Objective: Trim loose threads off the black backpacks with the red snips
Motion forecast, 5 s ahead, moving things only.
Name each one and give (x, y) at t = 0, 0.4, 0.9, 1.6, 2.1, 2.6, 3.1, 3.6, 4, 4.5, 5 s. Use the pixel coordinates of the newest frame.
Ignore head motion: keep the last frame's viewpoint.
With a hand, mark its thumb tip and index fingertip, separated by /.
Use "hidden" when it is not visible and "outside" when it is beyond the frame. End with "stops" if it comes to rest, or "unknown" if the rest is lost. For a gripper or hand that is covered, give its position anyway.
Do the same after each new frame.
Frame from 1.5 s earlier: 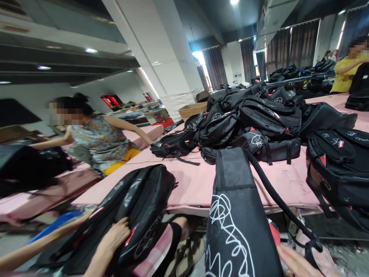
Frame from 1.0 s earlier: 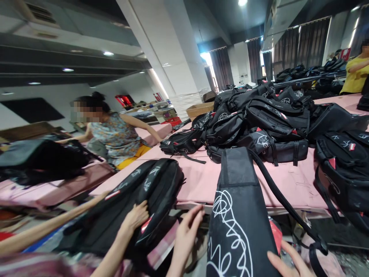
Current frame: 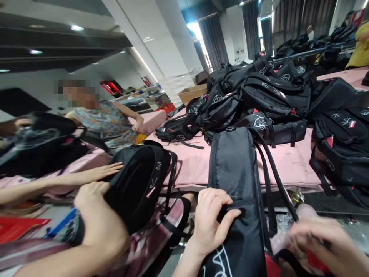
black backpack with white scribbles: (236, 204) (243, 205) (260, 198) (274, 209) (270, 206) stops
red thread snips: (314, 248) (290, 194) (282, 192) (254, 193) (247, 189) (241, 187) (247, 189) (252, 193) (252, 190) (252, 192) (252, 194)
left hand: (235, 209)/(229, 205) (239, 202)/(239, 201) (230, 191)/(231, 203) (237, 187)/(239, 188) (229, 186)/(230, 189) (228, 186)/(230, 189) (215, 193)/(218, 196) unknown
right hand: (297, 229)/(285, 221) (275, 196)/(277, 206) (262, 194)/(265, 200) (242, 187)/(243, 193) (244, 185)/(245, 182) (241, 186)/(242, 185) (245, 184)/(246, 183) (252, 188)/(253, 188) (253, 187)/(255, 186) (254, 187)/(255, 188) (253, 189)/(254, 190)

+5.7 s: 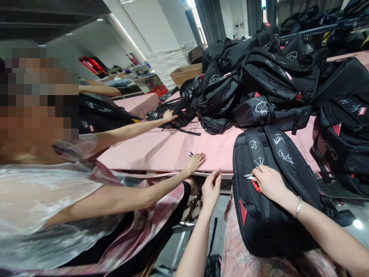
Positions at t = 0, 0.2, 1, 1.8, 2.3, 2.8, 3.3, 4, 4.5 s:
black backpack with white scribbles: (273, 192) (273, 191) (278, 194) (294, 197) (295, 196) (306, 192) (308, 186) (298, 188) (305, 190)
red thread snips: (254, 181) (255, 181) (272, 179) (317, 206) (325, 240) (340, 257) (356, 274) (353, 276) (347, 228)
left hand: (221, 177)/(218, 169) (230, 178)/(231, 172) (238, 179)/(237, 181) (282, 193)/(286, 187) (302, 233)/(287, 225) (310, 247)/(320, 250) (316, 239)/(322, 242) (301, 241)/(313, 251) (304, 239)/(316, 249)
right hand: (254, 177)/(257, 178) (256, 173)/(255, 173) (274, 175)/(272, 171) (307, 198)/(296, 190) (315, 222)/(307, 212) unknown

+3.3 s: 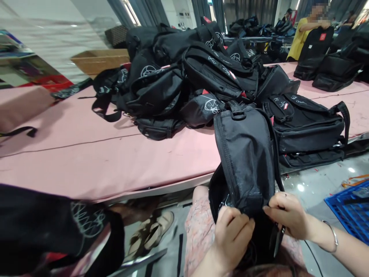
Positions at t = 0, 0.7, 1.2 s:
black backpack with white scribbles: (245, 177) (238, 182) (241, 182)
red thread snips: (277, 237) (276, 241) (269, 203)
left hand: (250, 223)/(254, 224) (239, 230)/(247, 235) (242, 227)/(249, 232)
right hand: (272, 213)/(272, 216) (271, 219)/(265, 220) (273, 211)/(269, 195)

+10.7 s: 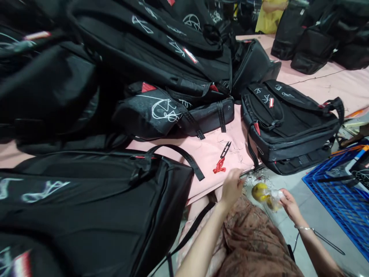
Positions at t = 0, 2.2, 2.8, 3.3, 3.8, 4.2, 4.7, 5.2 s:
black backpack with white scribbles: (92, 219) (92, 219) (105, 218) (115, 217) (185, 223) (187, 215) stops
red thread snips: (223, 156) hidden (226, 160) (184, 148) (266, 181) (212, 181) (193, 168) (196, 166)
clear plastic bag of yellow fruit: (265, 195) hidden outside stops

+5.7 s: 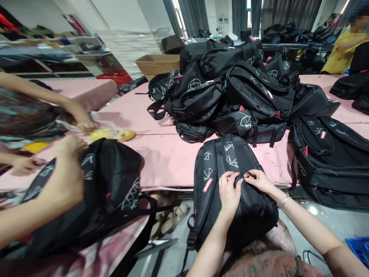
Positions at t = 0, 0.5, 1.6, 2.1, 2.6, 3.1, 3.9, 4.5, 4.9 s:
black backpack with white scribbles: (234, 191) (233, 191) (239, 188) (240, 189) (270, 186) (261, 189) (260, 191) stops
red thread snips: (247, 176) (251, 174) (262, 173) (249, 172) (298, 193) (260, 169) (250, 162) stops
left hand: (240, 179)/(238, 174) (237, 176)/(237, 178) (167, 209)/(168, 212) (190, 213)/(193, 205) (240, 194)/(237, 183) (243, 187)/(241, 178) (237, 187)/(239, 178) stops
right hand: (245, 179)/(244, 178) (253, 176)/(253, 174) (259, 174)/(258, 169) (242, 177)/(251, 177) (287, 195)/(291, 195) (265, 170)/(264, 166) (250, 165)/(249, 162) stops

